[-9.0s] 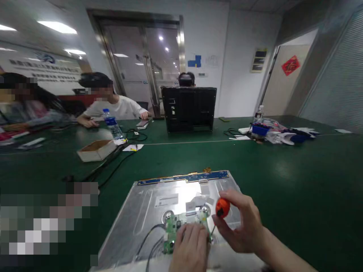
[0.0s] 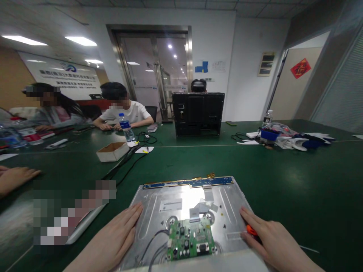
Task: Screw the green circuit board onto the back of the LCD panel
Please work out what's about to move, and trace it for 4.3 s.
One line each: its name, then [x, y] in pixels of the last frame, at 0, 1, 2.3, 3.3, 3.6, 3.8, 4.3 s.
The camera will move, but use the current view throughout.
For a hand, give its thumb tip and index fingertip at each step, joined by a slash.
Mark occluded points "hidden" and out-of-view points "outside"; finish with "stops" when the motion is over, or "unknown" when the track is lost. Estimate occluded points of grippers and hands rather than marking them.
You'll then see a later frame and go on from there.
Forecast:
orange and black screwdriver: [252, 231] [242, 194] [245, 194] [221, 202] [209, 201] [192, 195] [181, 195]
left hand: [134, 230]/[144, 210] [167, 212]/[168, 215] [169, 207]/[169, 210] [136, 249]/[136, 254] [141, 241]/[143, 249] [140, 241]/[141, 249] [143, 242]/[143, 251]
right hand: [241, 234]/[238, 212] [236, 175]/[226, 193] [241, 175]/[232, 192] [217, 208]/[219, 211] [209, 206]/[209, 208] [187, 205]/[188, 199] [177, 203]/[180, 200]

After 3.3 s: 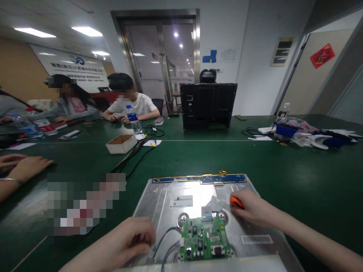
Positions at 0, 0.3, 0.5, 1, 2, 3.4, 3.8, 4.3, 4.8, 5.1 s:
orange and black screwdriver: [237, 202] [224, 200] [204, 192] [193, 192] [234, 241] [234, 241] [239, 232] [236, 227] stops
green circuit board: [205, 239] [205, 239] [205, 239] [205, 239] [204, 236] [203, 231] [204, 238] stops
left hand: [148, 248]/[148, 252] [154, 239]/[156, 248] [153, 240]/[154, 247] [156, 241]/[156, 251] [177, 216]/[182, 220] [182, 228]/[192, 225] [179, 231]/[194, 227] [174, 230]/[192, 227] [177, 259]/[184, 225] [178, 255]/[186, 221]
right hand: [233, 208]/[236, 212] [224, 206]/[223, 208] [200, 202]/[200, 195] [189, 200]/[192, 197] [231, 234]/[226, 227] [229, 237]/[226, 233] [231, 242]/[226, 229] [231, 259]/[222, 224] [234, 253]/[226, 225] [233, 254]/[225, 223]

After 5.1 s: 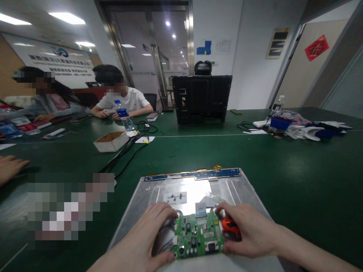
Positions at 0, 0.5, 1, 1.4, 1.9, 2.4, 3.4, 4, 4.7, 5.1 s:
orange and black screwdriver: [230, 226] [230, 226] [258, 211] [238, 217] [236, 217] [232, 208] [196, 185] [195, 174] [179, 188] [178, 189]
small black screw: hidden hidden hidden hidden [173, 196] [174, 204] [177, 221] [178, 218] hidden hidden
left hand: [168, 258]/[177, 221] [168, 256]/[178, 220] [168, 258]/[177, 221] [165, 258]/[174, 222] [173, 198]/[173, 200] [175, 211]/[174, 216] [178, 221]/[176, 224] [177, 221]/[176, 223] [174, 220]/[176, 221] [174, 220]/[175, 220]
right hand: [226, 252]/[218, 220] [227, 253]/[219, 221] [236, 192]/[224, 195] [229, 191]/[214, 215] [228, 193]/[215, 216] [228, 183]/[213, 212] [197, 163]/[190, 181] [190, 170]/[193, 175] [173, 200]/[175, 173] [173, 200]/[174, 172]

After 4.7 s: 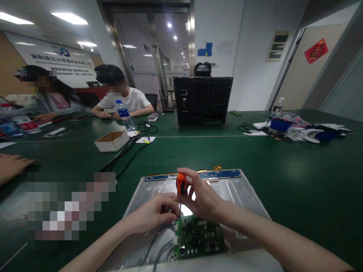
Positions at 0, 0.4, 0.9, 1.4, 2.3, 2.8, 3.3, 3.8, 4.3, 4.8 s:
orange and black screwdriver: [181, 187] [180, 188] [174, 192] [175, 192] [176, 195] [173, 198] [174, 194] [176, 196] [180, 196] [178, 198]
right hand: [175, 199]/[177, 173] [175, 199]/[177, 172] [175, 205]/[168, 178] [174, 202]/[164, 185] [177, 200]/[165, 188] [179, 202]/[161, 190] [174, 203]/[165, 189] [177, 199]/[167, 189] [172, 205]/[174, 196] [180, 205]/[165, 189]

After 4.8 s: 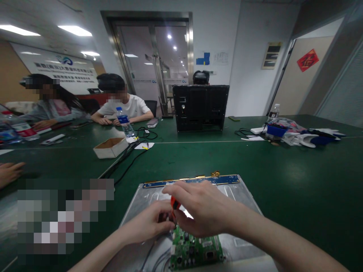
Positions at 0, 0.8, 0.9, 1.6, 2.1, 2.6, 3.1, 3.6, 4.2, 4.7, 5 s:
right hand: [177, 212]/[163, 196] [177, 214]/[167, 201] [180, 213]/[167, 202] [178, 217]/[166, 203] [171, 212]/[169, 203] [180, 213]/[167, 201] [172, 213]/[175, 206] [179, 213]/[171, 205] [182, 216]/[172, 203] [172, 210]/[169, 199] [181, 208]/[159, 193]

